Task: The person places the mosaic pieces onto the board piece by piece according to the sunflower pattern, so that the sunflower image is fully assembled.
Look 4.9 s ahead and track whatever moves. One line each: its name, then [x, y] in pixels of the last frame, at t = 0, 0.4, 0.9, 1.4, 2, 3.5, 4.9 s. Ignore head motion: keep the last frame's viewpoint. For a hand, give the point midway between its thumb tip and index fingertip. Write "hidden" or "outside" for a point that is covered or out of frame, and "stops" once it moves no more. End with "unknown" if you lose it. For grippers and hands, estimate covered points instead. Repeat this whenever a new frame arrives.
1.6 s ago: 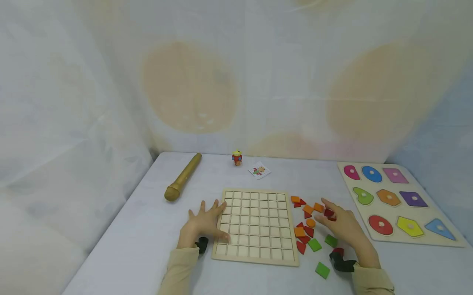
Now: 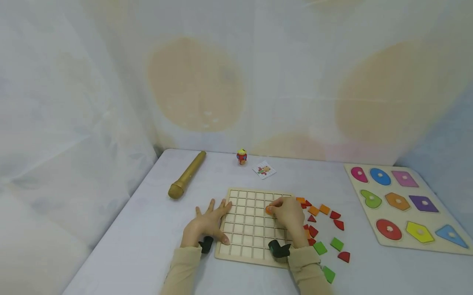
orange round mosaic piece: [269, 211] [258, 212] stops
orange square mosaic piece: [301, 200] [301, 200] [301, 200] [300, 201] [303, 206] [259, 203] [260, 203]
right hand: [272, 207] [260, 209] [270, 202] [299, 199] [305, 207] [263, 201] [329, 208]

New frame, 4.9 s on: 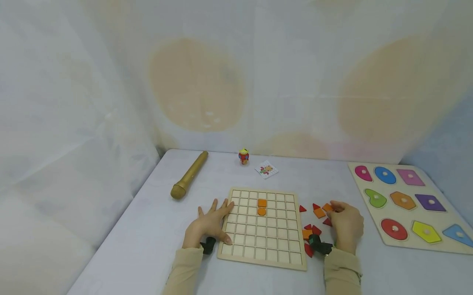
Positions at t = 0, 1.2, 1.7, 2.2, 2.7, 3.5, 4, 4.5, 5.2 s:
orange square mosaic piece: [327, 208] [306, 203] [302, 202] [284, 210] [271, 212] stops
orange square mosaic piece: [319, 213] [319, 213] [319, 213] [319, 213] [319, 213] [316, 213] [312, 212] [274, 215] [261, 220]
right hand: [332, 208] [313, 204] [306, 204] [287, 206] [273, 209] [320, 216] [316, 211] [277, 213] [263, 220]

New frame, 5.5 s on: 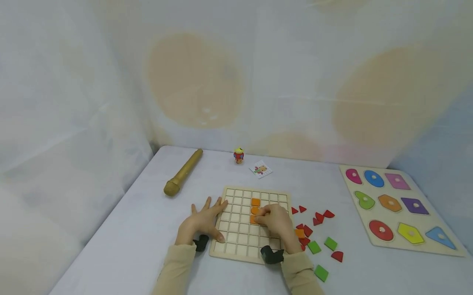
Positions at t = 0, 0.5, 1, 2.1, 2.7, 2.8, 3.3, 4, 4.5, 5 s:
orange square mosaic piece: [299, 234] [299, 234] [300, 235] [278, 204] [245, 208] stops
right hand: [258, 218] [286, 214] [299, 230] [280, 205] [247, 206] [246, 206] [246, 208] [288, 192] [295, 208] [293, 212]

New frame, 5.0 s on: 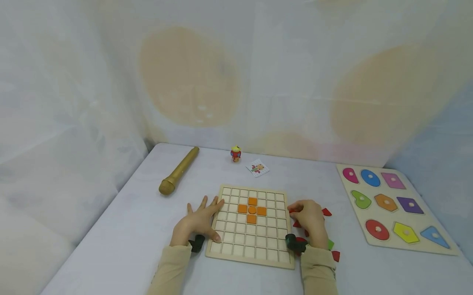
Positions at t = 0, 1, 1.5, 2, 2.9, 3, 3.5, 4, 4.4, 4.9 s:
red triangle mosaic piece: [291, 211] [289, 199] [264, 202] stops
red triangle mosaic piece: [300, 209] [300, 209] [300, 209] [300, 209] [300, 209] [300, 209] [300, 209] [298, 211] [281, 214] [260, 219]
right hand: [291, 212] [291, 197] [266, 200] [263, 201] [268, 197] [279, 196] [300, 210] [301, 210] [283, 212] [263, 218]

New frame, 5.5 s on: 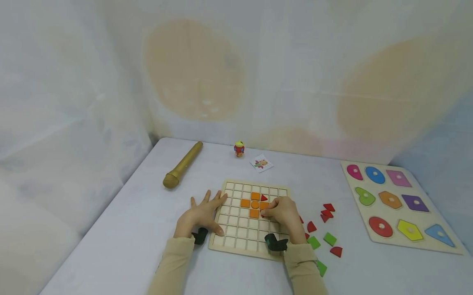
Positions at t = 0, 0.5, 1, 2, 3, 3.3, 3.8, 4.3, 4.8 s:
red triangle mosaic piece: [324, 218] hidden hidden [310, 209] [243, 210] stops
right hand: [266, 213] [288, 207] [325, 219] [313, 209] [245, 208] [245, 209] [246, 210] [271, 204] [298, 212]

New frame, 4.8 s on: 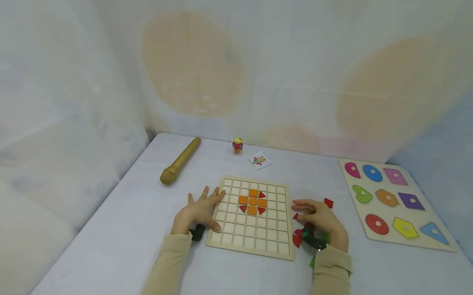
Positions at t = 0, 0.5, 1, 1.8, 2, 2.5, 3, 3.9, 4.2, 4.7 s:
red triangle mosaic piece: [296, 217] [294, 213] [294, 208] [267, 189] [256, 189] [245, 191] stops
right hand: [295, 209] [294, 210] [295, 207] [270, 187] [259, 187] [247, 190] [245, 192] [251, 187] [278, 185] [324, 215]

